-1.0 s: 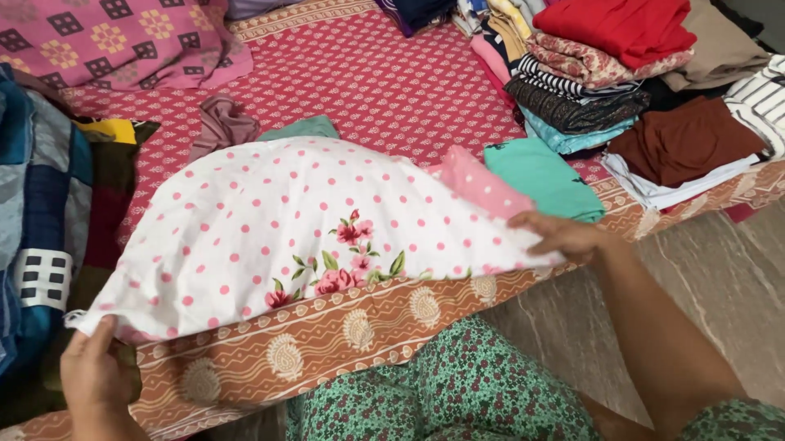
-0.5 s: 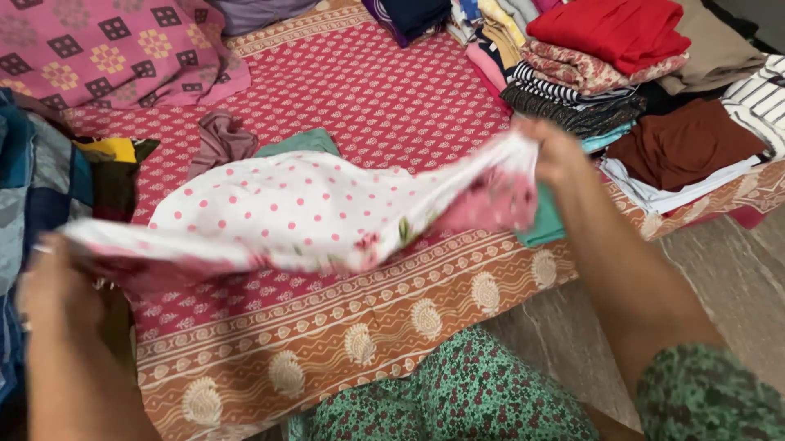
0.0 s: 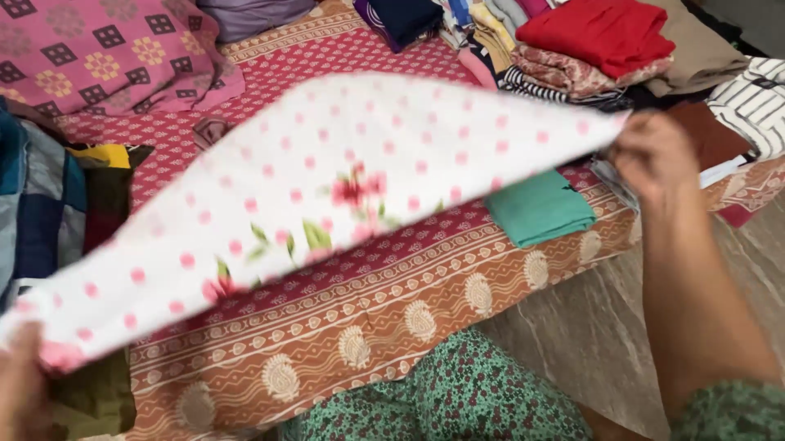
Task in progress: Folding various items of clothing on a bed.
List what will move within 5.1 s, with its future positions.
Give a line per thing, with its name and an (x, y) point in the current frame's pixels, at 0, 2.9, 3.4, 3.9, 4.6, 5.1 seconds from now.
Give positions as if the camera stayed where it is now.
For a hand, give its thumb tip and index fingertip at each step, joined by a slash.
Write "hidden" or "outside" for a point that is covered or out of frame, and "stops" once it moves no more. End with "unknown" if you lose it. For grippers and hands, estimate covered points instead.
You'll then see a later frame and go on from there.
pink and white polka-dot floral cloth: (331, 184) (330, 255) (337, 252) (334, 245) (246, 164) (316, 211)
left hand: (51, 343)/(59, 349) (137, 413)/(138, 425) (145, 340)/(120, 326) (339, 169)/(343, 168) (69, 55)/(79, 51) (81, 110)/(75, 112)
right hand: (618, 135)/(620, 119) (562, 220)/(564, 233) (534, 175)/(555, 160) (344, 173)/(344, 142) (412, 229)/(411, 228) (481, 8)/outside

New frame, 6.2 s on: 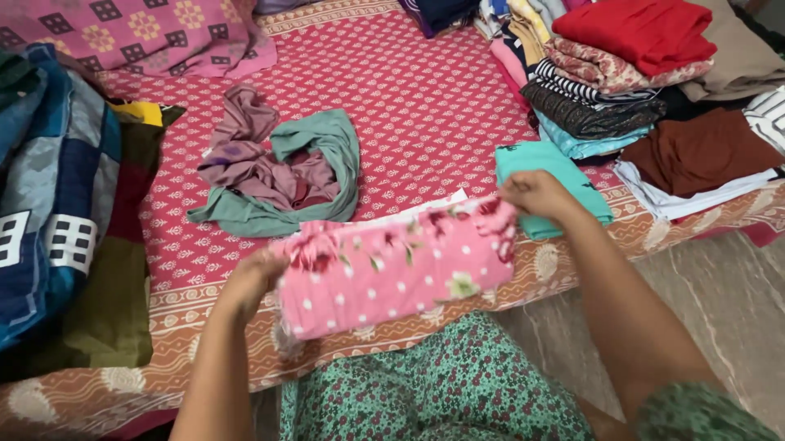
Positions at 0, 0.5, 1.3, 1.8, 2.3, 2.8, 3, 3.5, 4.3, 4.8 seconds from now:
pink and white polka-dot floral cloth: (395, 266) (392, 253) (389, 260) (389, 260) (408, 253) (412, 198) (377, 231) (397, 256) stops
left hand: (285, 258)/(289, 261) (301, 234)/(296, 236) (376, 264)/(348, 238) (329, 254)/(300, 238) (387, 238)/(393, 203) (301, 234)/(313, 214) (308, 290)/(326, 277) (360, 241)/(370, 220) (304, 312)/(296, 304) (311, 325)/(310, 317)
right hand: (501, 196)/(501, 197) (474, 183)/(476, 183) (391, 255)/(397, 228) (453, 215)/(478, 188) (461, 227)/(447, 215) (546, 182)/(544, 173) (528, 242)/(509, 236) (436, 262)/(428, 240) (393, 288)/(387, 272) (356, 302)/(353, 294)

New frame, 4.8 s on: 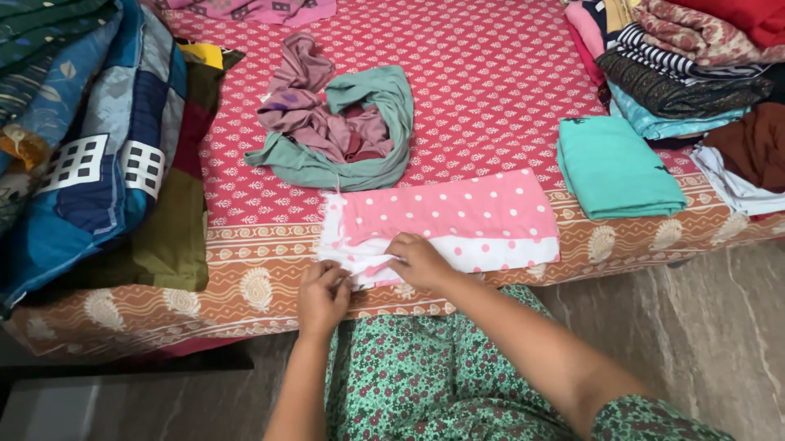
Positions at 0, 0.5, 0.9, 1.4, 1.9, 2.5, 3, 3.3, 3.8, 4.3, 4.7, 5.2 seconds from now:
pink and white polka-dot floral cloth: (435, 229) (436, 229) (439, 232) (439, 229) (432, 228) (434, 238) (434, 238) (442, 236) (410, 237) (405, 237) stops
left hand: (346, 282)/(345, 274) (342, 287)/(340, 279) (370, 253)/(369, 237) (350, 255)/(351, 246) (352, 249)/(355, 242) (410, 221)/(387, 192) (355, 217)/(324, 198) (443, 225)/(429, 215) (435, 222)/(435, 221) (411, 229)/(403, 224) (407, 234)/(398, 221) (406, 240)/(393, 222)
right hand: (390, 266)/(388, 258) (395, 278)/(390, 260) (422, 261)/(411, 254) (501, 234)/(492, 229) (543, 230)/(535, 224) (430, 220)/(435, 195) (515, 209)/(539, 187) (536, 227)/(561, 206) (477, 211)/(472, 177) (442, 225)/(437, 213) (426, 227)/(432, 198) (427, 207)/(444, 181)

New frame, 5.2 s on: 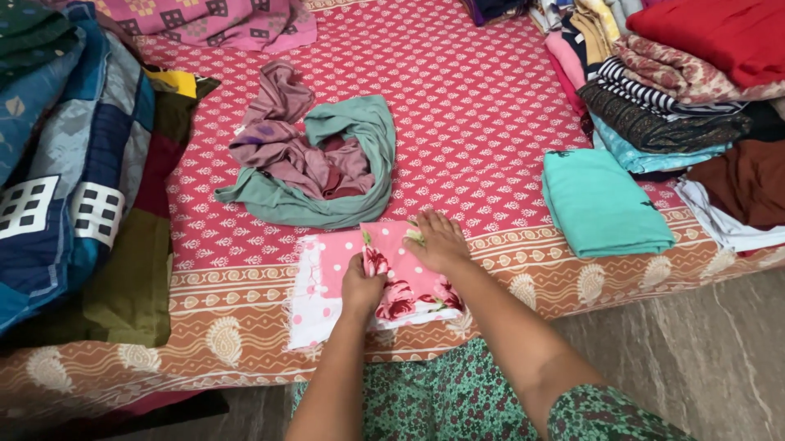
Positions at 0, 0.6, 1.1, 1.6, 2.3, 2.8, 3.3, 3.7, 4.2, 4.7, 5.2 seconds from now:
pink and white polka-dot floral cloth: (380, 276) (375, 277) (368, 276) (373, 278) (418, 269) (417, 261) (381, 276) (418, 266) (421, 267) (423, 270) (417, 268)
left hand: (384, 275)/(370, 255) (377, 263)/(355, 246) (399, 282)/(384, 256) (386, 276)/(366, 250) (319, 281)/(271, 289) (340, 279)/(315, 277) (293, 285)/(277, 275) (418, 271)/(418, 257) (392, 268)/(385, 240) (397, 285)/(384, 249) (401, 274)/(383, 245)
right hand: (404, 240)/(422, 210) (423, 279)/(444, 247) (433, 280)/(431, 247) (435, 265)/(433, 257) (522, 253)/(525, 234) (504, 253)/(488, 190) (484, 262)/(478, 233) (452, 246)/(436, 241) (432, 278)/(434, 239) (381, 266)/(391, 236) (436, 255)/(441, 242)

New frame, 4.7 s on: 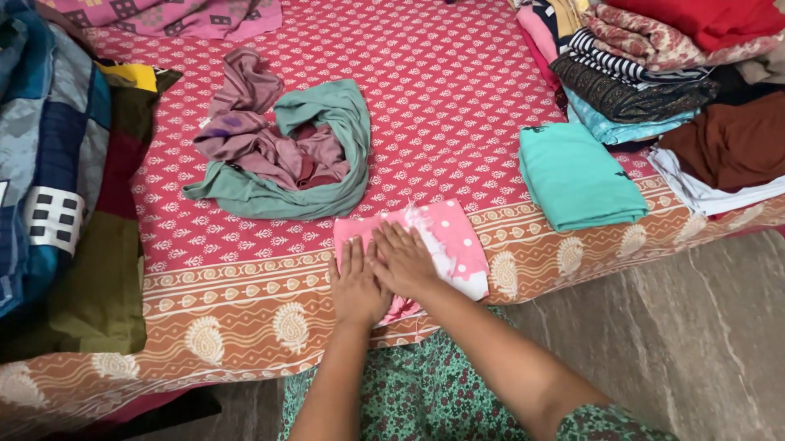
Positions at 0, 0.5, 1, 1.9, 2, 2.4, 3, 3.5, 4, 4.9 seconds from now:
pink and white polka-dot floral cloth: (411, 257) (405, 255) (408, 262) (407, 258) (406, 258) (413, 253) (442, 246) (437, 249) (437, 249) (452, 240)
left hand: (386, 274)/(371, 239) (389, 262)/(369, 235) (390, 265)/(369, 237) (368, 276)/(335, 257) (369, 281)/(329, 257) (385, 266)/(368, 220) (438, 251)/(421, 222) (453, 272)/(428, 233) (460, 279)/(421, 235) (439, 243)/(421, 208)
right hand: (368, 256)/(377, 225) (423, 241)/(428, 228) (432, 302)/(435, 303) (419, 266)/(405, 256) (419, 256)/(407, 246) (429, 234)/(406, 228) (454, 241)/(445, 227) (432, 237)/(422, 215) (426, 222)/(436, 194) (475, 252)/(468, 255)

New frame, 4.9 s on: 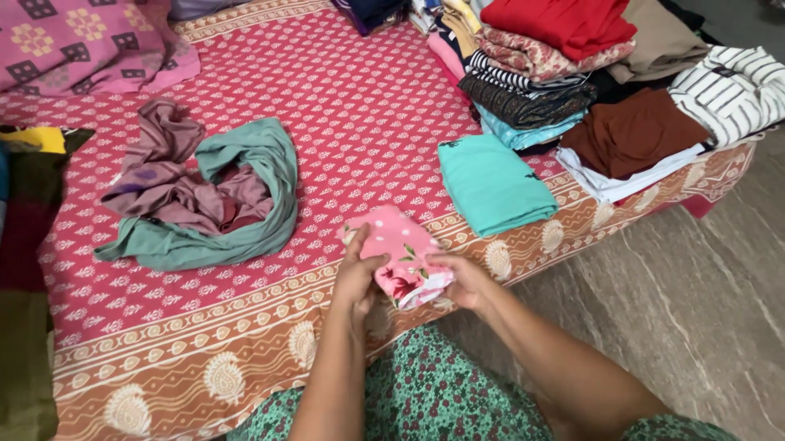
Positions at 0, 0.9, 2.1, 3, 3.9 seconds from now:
pink and white polka-dot floral cloth: (399, 254) (492, 172) (523, 182) stops
mauve garment: (175, 187) (175, 187) (249, 233) (25, 102) (10, 153)
sage green garment: (277, 190) (270, 192) (363, 259) (336, 275) (325, 285)
left hand: (388, 258)/(370, 227) (314, 223)/(275, 195) (325, 297)/(290, 233) outside (213, 317)/(188, 289)
right hand: (425, 263)/(421, 266) (484, 176)/(501, 143) (382, 238)/(375, 247) (424, 229)/(401, 226) (428, 218)/(435, 210)

